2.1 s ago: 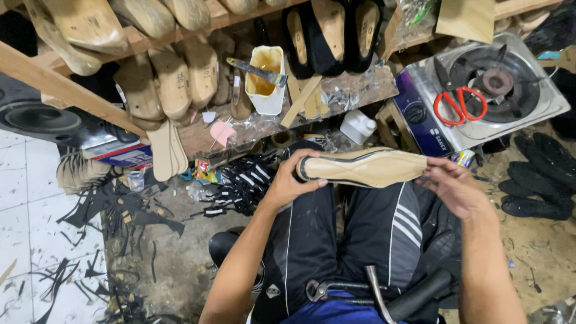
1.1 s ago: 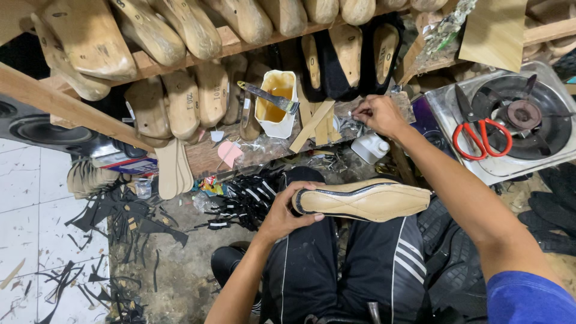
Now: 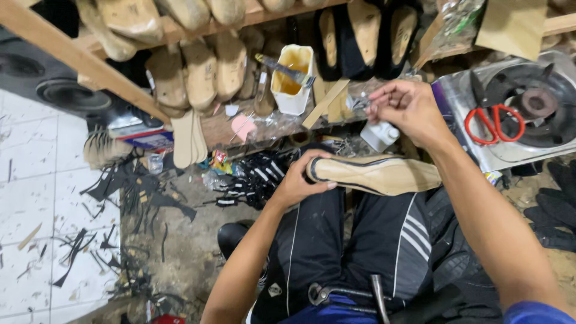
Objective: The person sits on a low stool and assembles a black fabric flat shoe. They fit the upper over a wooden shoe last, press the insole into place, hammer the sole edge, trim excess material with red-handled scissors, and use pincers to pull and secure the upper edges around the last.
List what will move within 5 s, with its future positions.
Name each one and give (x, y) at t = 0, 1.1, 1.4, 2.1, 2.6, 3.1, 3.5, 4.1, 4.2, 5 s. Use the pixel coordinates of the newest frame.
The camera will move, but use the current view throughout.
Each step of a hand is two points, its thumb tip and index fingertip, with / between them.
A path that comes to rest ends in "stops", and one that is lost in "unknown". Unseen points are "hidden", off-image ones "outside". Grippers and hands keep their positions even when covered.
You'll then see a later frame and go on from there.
wooden shoe last with insole: (376, 175) (383, 175) (385, 175) (381, 175) (384, 176) (377, 179) (376, 177) (382, 177) (365, 178) (380, 183)
black-handled cobbler's hammer: (409, 310) (409, 310) (409, 310) (409, 310) (409, 310) (400, 299) (372, 192) (355, 182) (374, 192) (407, 276)
left hand: (334, 186)/(329, 157) (333, 190)/(328, 159) (334, 189)/(328, 159) (331, 189)/(326, 158) (329, 190)/(329, 160) (335, 190)/(331, 160) (335, 190)/(331, 160) (334, 189)/(332, 160) (335, 190)/(331, 161) (336, 194)/(345, 162)
right hand: (375, 107)/(373, 99) (330, 169)/(327, 162) (326, 166)/(324, 159) (331, 172)/(322, 163) (345, 198)/(344, 177) (426, 313)/(421, 285) (358, 205)/(363, 189) (351, 199)/(355, 189) (359, 197)/(361, 174) (414, 274)/(410, 271)

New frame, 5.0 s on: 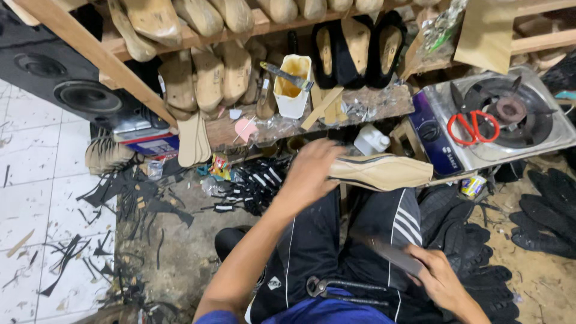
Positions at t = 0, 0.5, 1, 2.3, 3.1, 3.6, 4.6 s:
wooden shoe last with insole: (373, 171) (405, 204) (372, 214) (358, 192) (339, 211) (336, 210) (347, 238)
black-handled cobbler's hammer: (400, 259) (422, 309) stops
red-handled scissors: (468, 120) (468, 120) (468, 120) (468, 120) (468, 120) (468, 125) (383, 226)
left hand: (333, 183)/(342, 152) (411, 216)/(407, 157) (378, 200)/(381, 160) (359, 177)/(360, 142) (335, 167)/(337, 159) (334, 173)/(335, 165) (357, 208)/(360, 190)
right hand: (407, 260)/(403, 259) (383, 263)/(413, 227) (359, 264)/(395, 238) (361, 262)/(361, 217) (461, 127)/(461, 125) (450, 131)/(461, 129) (380, 229)/(392, 223)

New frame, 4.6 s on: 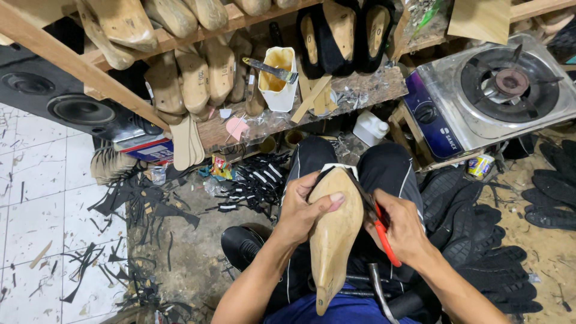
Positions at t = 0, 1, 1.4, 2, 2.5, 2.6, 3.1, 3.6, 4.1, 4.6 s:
wooden shoe last with insole: (334, 232) (309, 246) (304, 248) (330, 226) (351, 209) (370, 214) (372, 204) (274, 149) (268, 146) (276, 151)
red-handled scissors: (374, 216) (399, 227) (396, 221) (400, 227) (450, 236) (493, 226) (474, 176) (369, 221) stops
left hand: (342, 200)/(346, 182) (342, 233)/(347, 207) (337, 239)/(348, 209) (333, 200)/(330, 177) (308, 184)/(298, 165) (314, 199)/(302, 174) (371, 263)/(367, 226) (336, 183)/(318, 162) (336, 193)/(320, 170) (342, 202)/(327, 176)
right hand: (372, 220)/(383, 213) (391, 236)/(398, 211) (399, 234)/(402, 212) (373, 255)/(375, 225) (399, 266)/(415, 223) (428, 254)/(454, 213) (433, 209)/(435, 185) (355, 233)/(351, 201) (354, 221)/(369, 227) (361, 220)/(370, 221)

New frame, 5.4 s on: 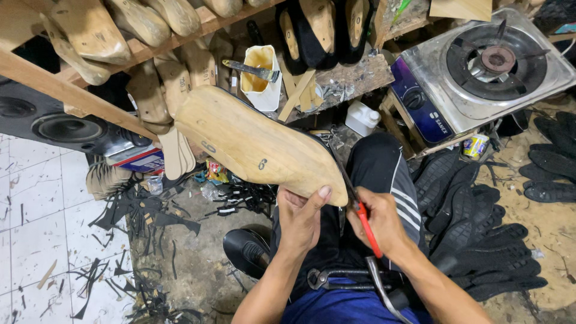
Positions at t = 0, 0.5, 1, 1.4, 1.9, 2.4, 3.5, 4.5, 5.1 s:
wooden shoe last with insole: (261, 147) (259, 136) (259, 133) (306, 162) (346, 163) (349, 164) (355, 163) stops
red-handled scissors: (358, 209) (448, 76) (446, 68) (452, 69) stops
stack of black fabric uppers: (247, 252) (247, 252) (247, 252) (247, 252) (247, 252) (247, 252) (234, 254) (213, 230) (265, 176)
left hand: (325, 191)/(310, 168) (296, 157)/(289, 144) (296, 149)/(288, 137) (346, 176)/(338, 165) (345, 201)/(334, 180) (309, 186)/(293, 162) (253, 229)/(245, 238) (215, 249)/(221, 231) (298, 205)/(299, 175)
right hand: (353, 209)/(358, 210) (445, 83)/(457, 79) (443, 66)/(454, 55) (364, 182)/(365, 183) (397, 158)/(400, 164) (403, 150)/(404, 158) (426, 162)/(430, 160) (360, 194)/(365, 191) (337, 230)/(356, 203)

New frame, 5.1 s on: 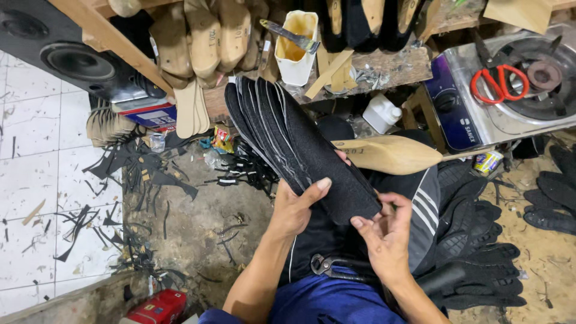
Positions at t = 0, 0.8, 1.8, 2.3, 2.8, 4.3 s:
stack of black fabric uppers: (297, 148) (286, 169) (241, 205) (265, 194) (283, 179) (283, 179)
single black fabric upper: hidden hidden (526, 166) (502, 193) (424, 219) (415, 160)
left hand: (330, 185)/(334, 154) (328, 202)/(322, 181) (272, 217)/(264, 202) (266, 165)/(257, 156) (355, 231)/(353, 218) (384, 186)/(380, 166)
right hand: (355, 218)/(381, 194) (357, 223)/(371, 204) (531, 218)/(539, 220) (487, 213)/(514, 219) (480, 206)/(500, 194) (482, 159)/(481, 156)

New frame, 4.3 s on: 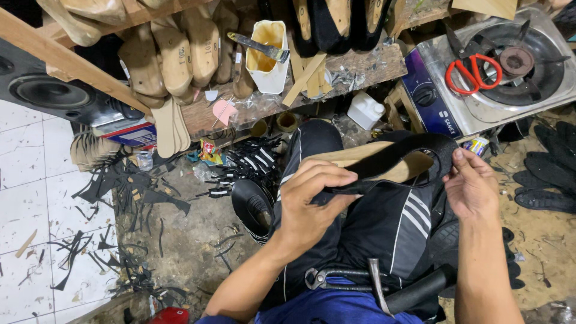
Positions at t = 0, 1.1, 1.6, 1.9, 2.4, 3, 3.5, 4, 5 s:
single black fabric upper: (392, 162) (395, 159) (377, 167) (377, 169) (376, 169) (384, 161) (378, 169) (377, 169) (385, 173)
left hand: (357, 196)/(350, 178) (352, 197)/(346, 172) (303, 184)/(304, 167) (303, 184)/(304, 167) (306, 184)/(307, 166) (285, 185)/(290, 165) (308, 183)/(309, 166) (305, 184)/(310, 168) (340, 209)/(338, 178)
right hand: (460, 153)/(459, 149) (472, 146)/(463, 142) (438, 161)/(443, 163) (440, 162)/(447, 168) (445, 165)/(449, 161) (472, 162)/(474, 166) (443, 168)/(446, 173) (446, 169)/(444, 172) (454, 168)/(452, 169)

